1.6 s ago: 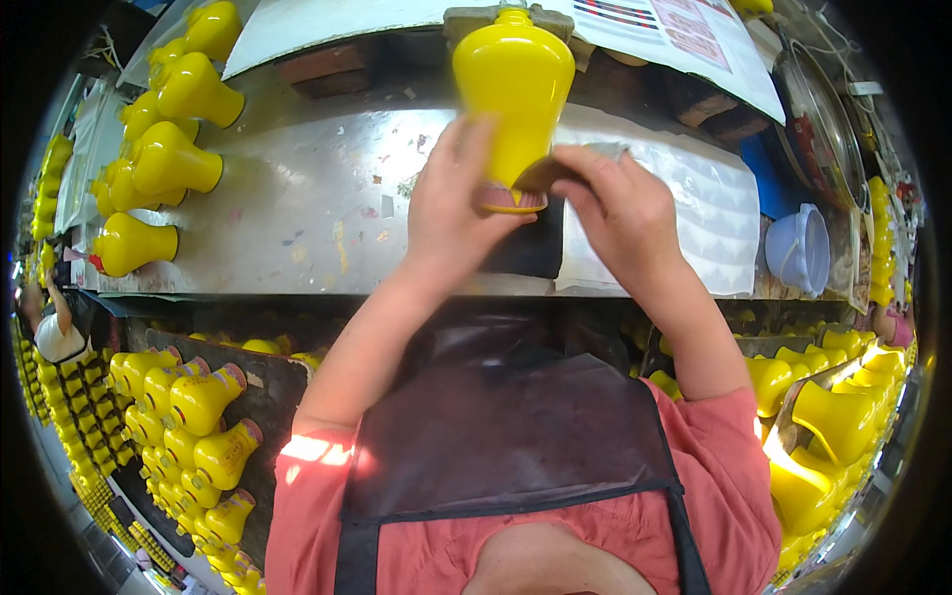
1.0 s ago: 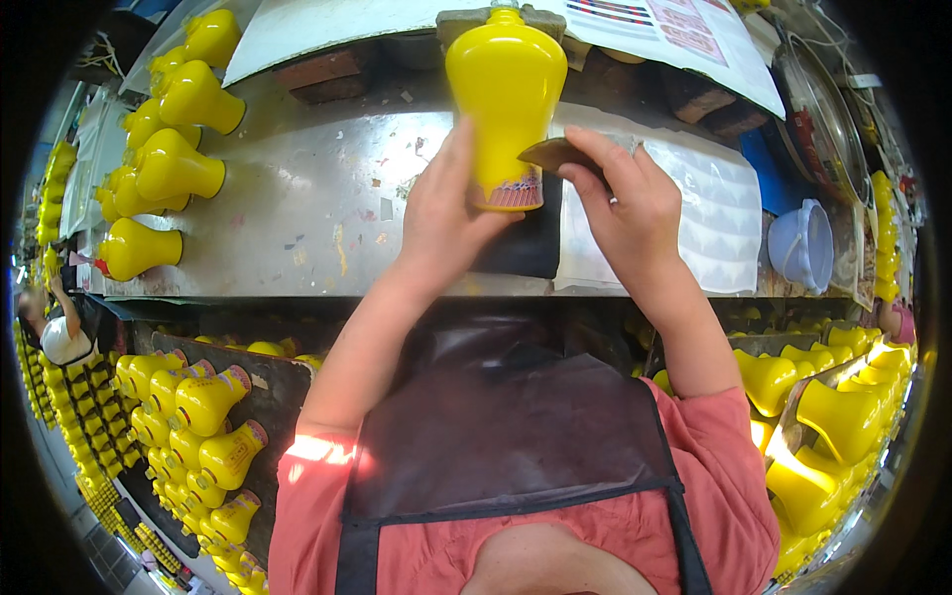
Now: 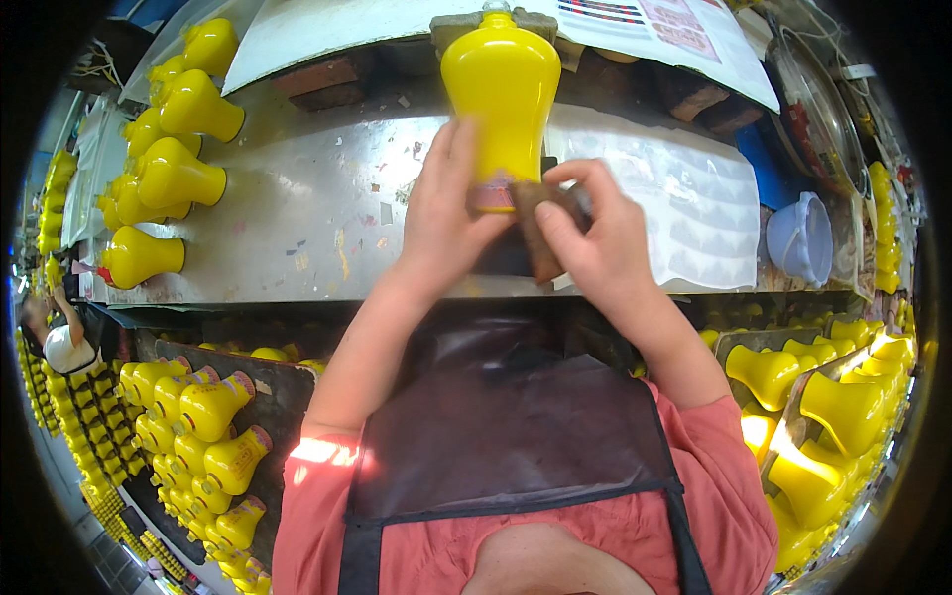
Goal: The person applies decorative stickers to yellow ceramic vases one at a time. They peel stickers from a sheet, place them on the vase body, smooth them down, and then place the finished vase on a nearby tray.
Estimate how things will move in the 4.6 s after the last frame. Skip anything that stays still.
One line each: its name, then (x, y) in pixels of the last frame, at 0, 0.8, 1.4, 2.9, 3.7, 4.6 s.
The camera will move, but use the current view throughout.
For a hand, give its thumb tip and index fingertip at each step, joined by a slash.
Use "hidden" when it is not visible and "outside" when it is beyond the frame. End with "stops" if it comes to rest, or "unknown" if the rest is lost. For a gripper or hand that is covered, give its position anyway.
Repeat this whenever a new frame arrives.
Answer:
flat brown scraper: (541, 228) (524, 234) (551, 232) (486, 242) (502, 220) (500, 252)
left hand: (509, 209)/(471, 111) (495, 195)/(480, 111) (488, 200)/(467, 118) (473, 181)/(465, 131) (481, 202)/(450, 131) (494, 208)/(462, 137)
right hand: (546, 203)/(555, 176) (542, 211)/(549, 190) (554, 202)/(556, 191) (522, 235)/(518, 223) (527, 233)/(528, 223) (529, 250)/(521, 248)

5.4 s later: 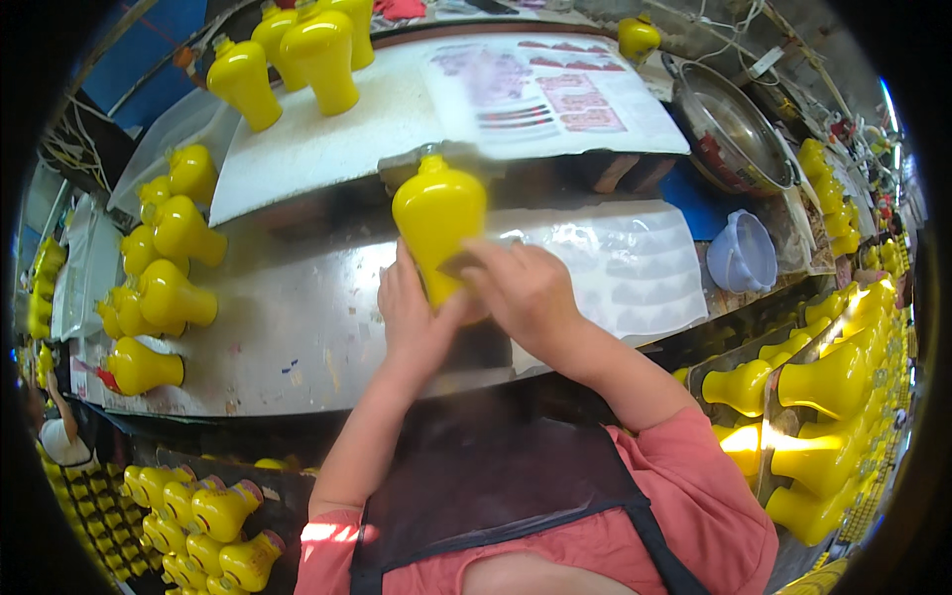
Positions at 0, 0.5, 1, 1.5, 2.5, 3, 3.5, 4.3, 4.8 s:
flat brown scraper: (463, 263) (481, 270) (636, 183) (640, 198) (574, 249) (513, 294) (506, 267) (513, 317) (491, 280)
calligraphy label sticker: (592, 122) (592, 122) (592, 125) (598, 132) (441, 211) (455, 231) stops
left hand: (464, 288)/(401, 238) (429, 278)/(408, 231) (446, 273)/(393, 226) (431, 256)/(385, 214) (448, 198)/(410, 163) (451, 245)/(393, 200) (450, 255)/(394, 209) (441, 270)/(403, 221) (456, 254)/(435, 191)
right hand: (475, 277)/(474, 250) (485, 270)/(484, 246) (631, 135)/(618, 123) (627, 155)/(624, 141) (466, 287)/(474, 273) (487, 247)/(470, 215) (466, 221)/(443, 173) (475, 257)/(495, 191) (459, 226)/(449, 176)

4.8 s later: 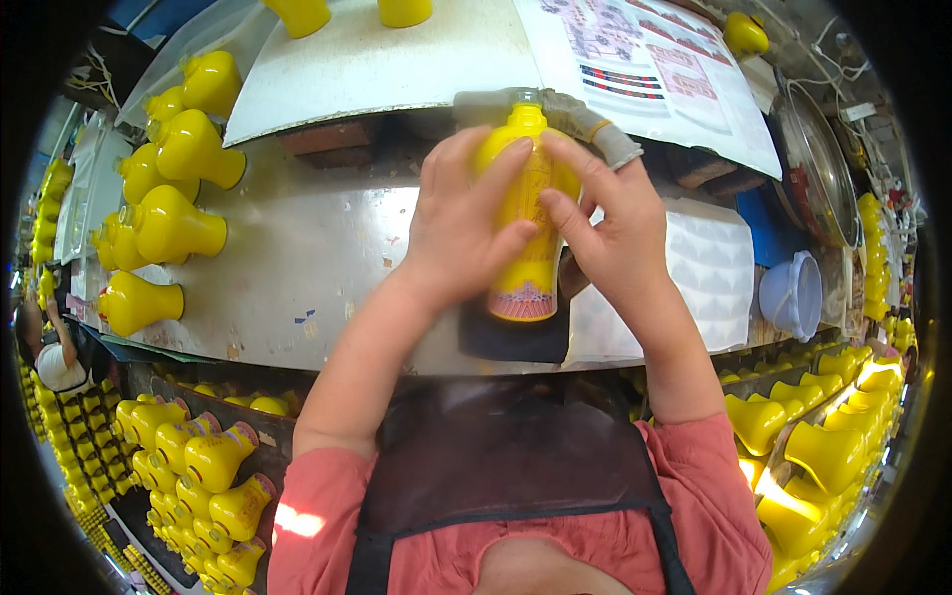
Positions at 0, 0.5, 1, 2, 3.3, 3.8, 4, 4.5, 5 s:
flat brown scraper: (573, 274) (583, 273) (584, 278) (571, 317) (609, 215) (535, 286) (591, 280) (585, 308) (600, 223)
left hand: (531, 226)/(524, 146) (535, 235)/(463, 143) (519, 248)/(461, 160) (514, 246)/(462, 168) (533, 259)/(465, 162) (487, 234)/(461, 165) (495, 240)/(463, 167) (493, 244)/(463, 172) (501, 248)/(464, 172)
right hand: (547, 197)/(549, 134) (546, 202)/(529, 142) (554, 211)/(543, 132) (543, 249)/(591, 158) (617, 187)/(611, 175) (542, 329)/(526, 326) (596, 244)/(584, 226) (555, 244)/(561, 183) (607, 211)/(601, 192)

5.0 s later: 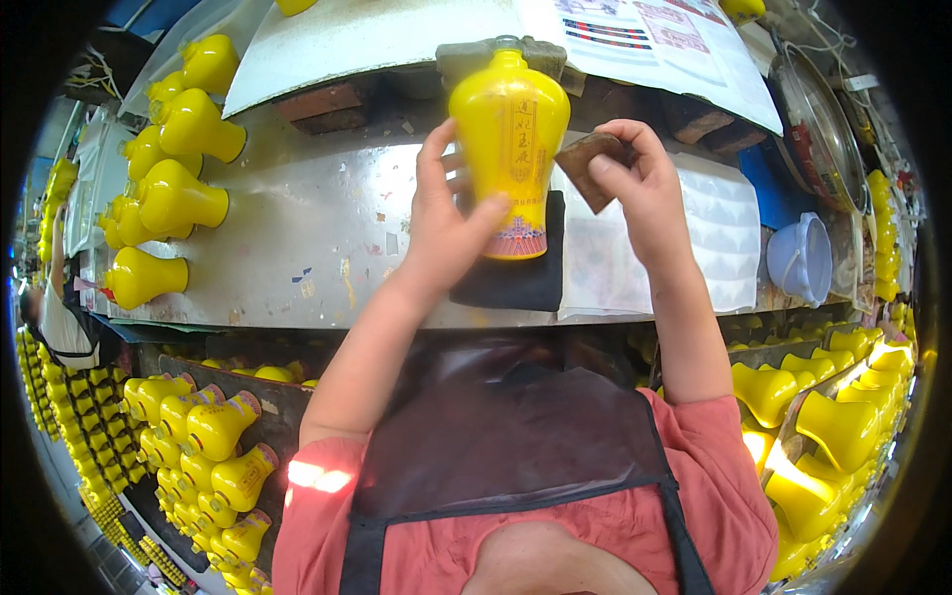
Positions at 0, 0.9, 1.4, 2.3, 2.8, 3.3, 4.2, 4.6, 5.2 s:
flat brown scraper: (591, 167) (525, 193) (512, 241) (552, 201) (561, 195) (583, 176) (569, 197) (572, 196) (548, 88)
left hand: (491, 194)/(452, 124) (453, 183)/(464, 135) (461, 163)/(451, 115) (485, 85)/(481, 75) (499, 82)/(492, 72) (493, 79)/(493, 76) (493, 93)/(495, 78) (490, 82)/(495, 79) (481, 90)/(498, 82)
right hand: (596, 154)/(589, 136) (497, 285)/(473, 262) (548, 237)/(533, 230) (526, 142)/(516, 94) (527, 143)/(529, 76) (526, 96)/(528, 81) (529, 135)/(515, 86) (532, 137)/(519, 84) (559, 76)/(551, 45)

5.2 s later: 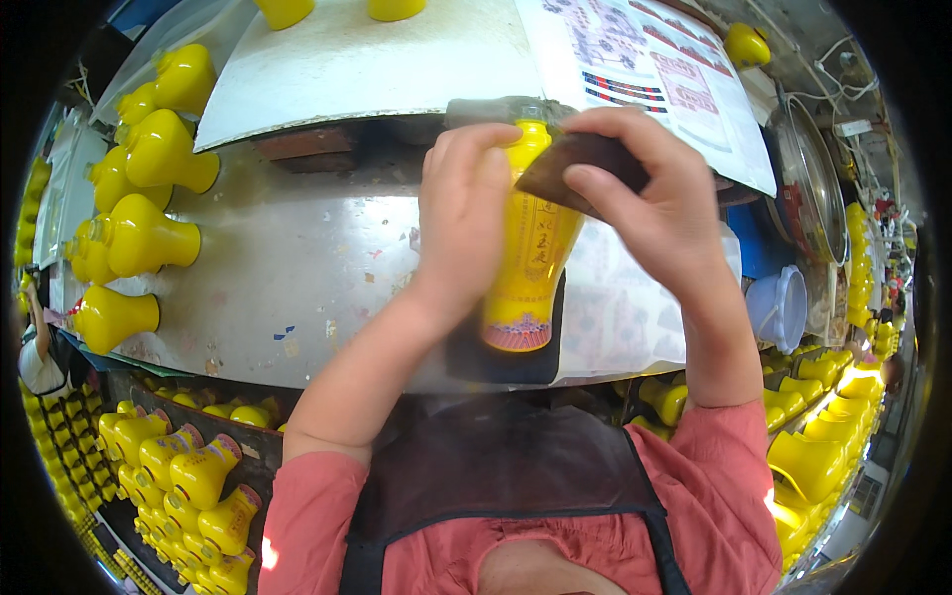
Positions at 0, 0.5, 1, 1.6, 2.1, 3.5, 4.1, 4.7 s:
flat brown scraper: (573, 171) (575, 179) (527, 296) (526, 319) (575, 278) (556, 119) (584, 145) (516, 158)
left hand: (495, 158)/(511, 145) (537, 176)/(515, 140) (514, 142)/(516, 129) (522, 137)/(513, 126) (485, 133)/(502, 129) (525, 177)/(491, 117) (500, 185)/(501, 147) (534, 210)/(487, 135)
right hand: (587, 159)/(583, 121) (581, 172)/(596, 138) (535, 321)/(514, 318) (527, 350)/(511, 347) (566, 277)/(582, 263) (550, 112)/(550, 78) (589, 135)/(598, 109) (527, 135)/(523, 111)

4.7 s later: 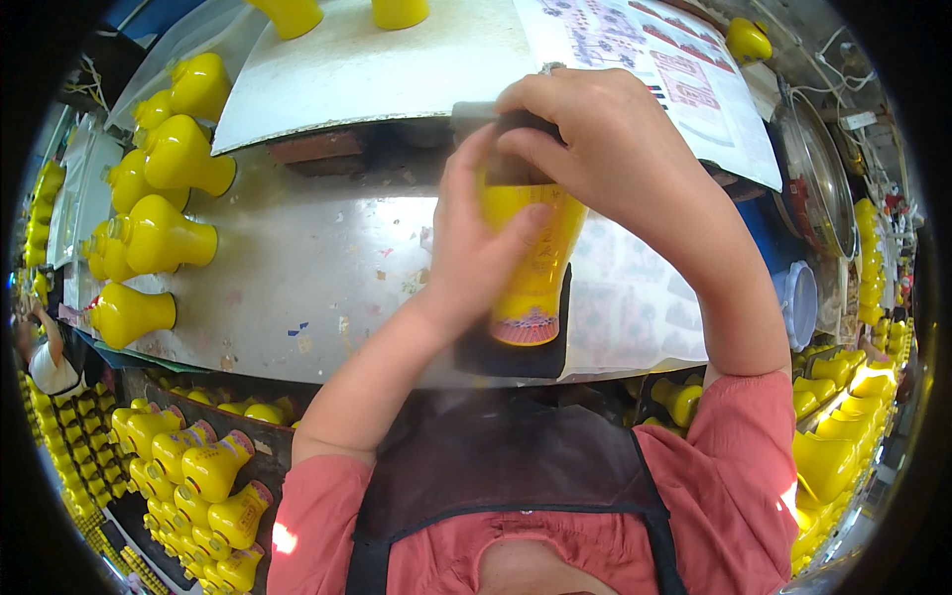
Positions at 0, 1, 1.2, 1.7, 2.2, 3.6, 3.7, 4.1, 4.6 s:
yellow ceramic vase: (530, 235) (532, 233) (531, 227) (532, 236) (523, 228) (521, 223) (522, 226) (518, 215) (513, 214)
flat brown scraper: (516, 156) (598, 153) (547, 269) (567, 265) (575, 221) (550, 301) (590, 261) (551, 257) (579, 262)
calligraphy label sticker: (547, 228) (543, 225) (541, 220) (533, 230) (524, 215) (520, 212) (527, 217) (563, 202) hidden
left hand: (537, 206)/(490, 136) (513, 136)/(513, 132) (502, 125)/(513, 126) (538, 166)/(538, 147) (527, 238)/(472, 154) (526, 316)/(498, 226) (527, 313)/(500, 230) (522, 305)/(505, 232) (505, 307)/(468, 238)
right hand: (526, 134)/(521, 110) (593, 168)/(593, 149) (533, 307)/(523, 303) (567, 305)/(562, 293) (579, 212)/(598, 183) (572, 299)/(583, 298) (589, 277)/(608, 266) (560, 290)/(554, 281) (595, 260)/(591, 243)

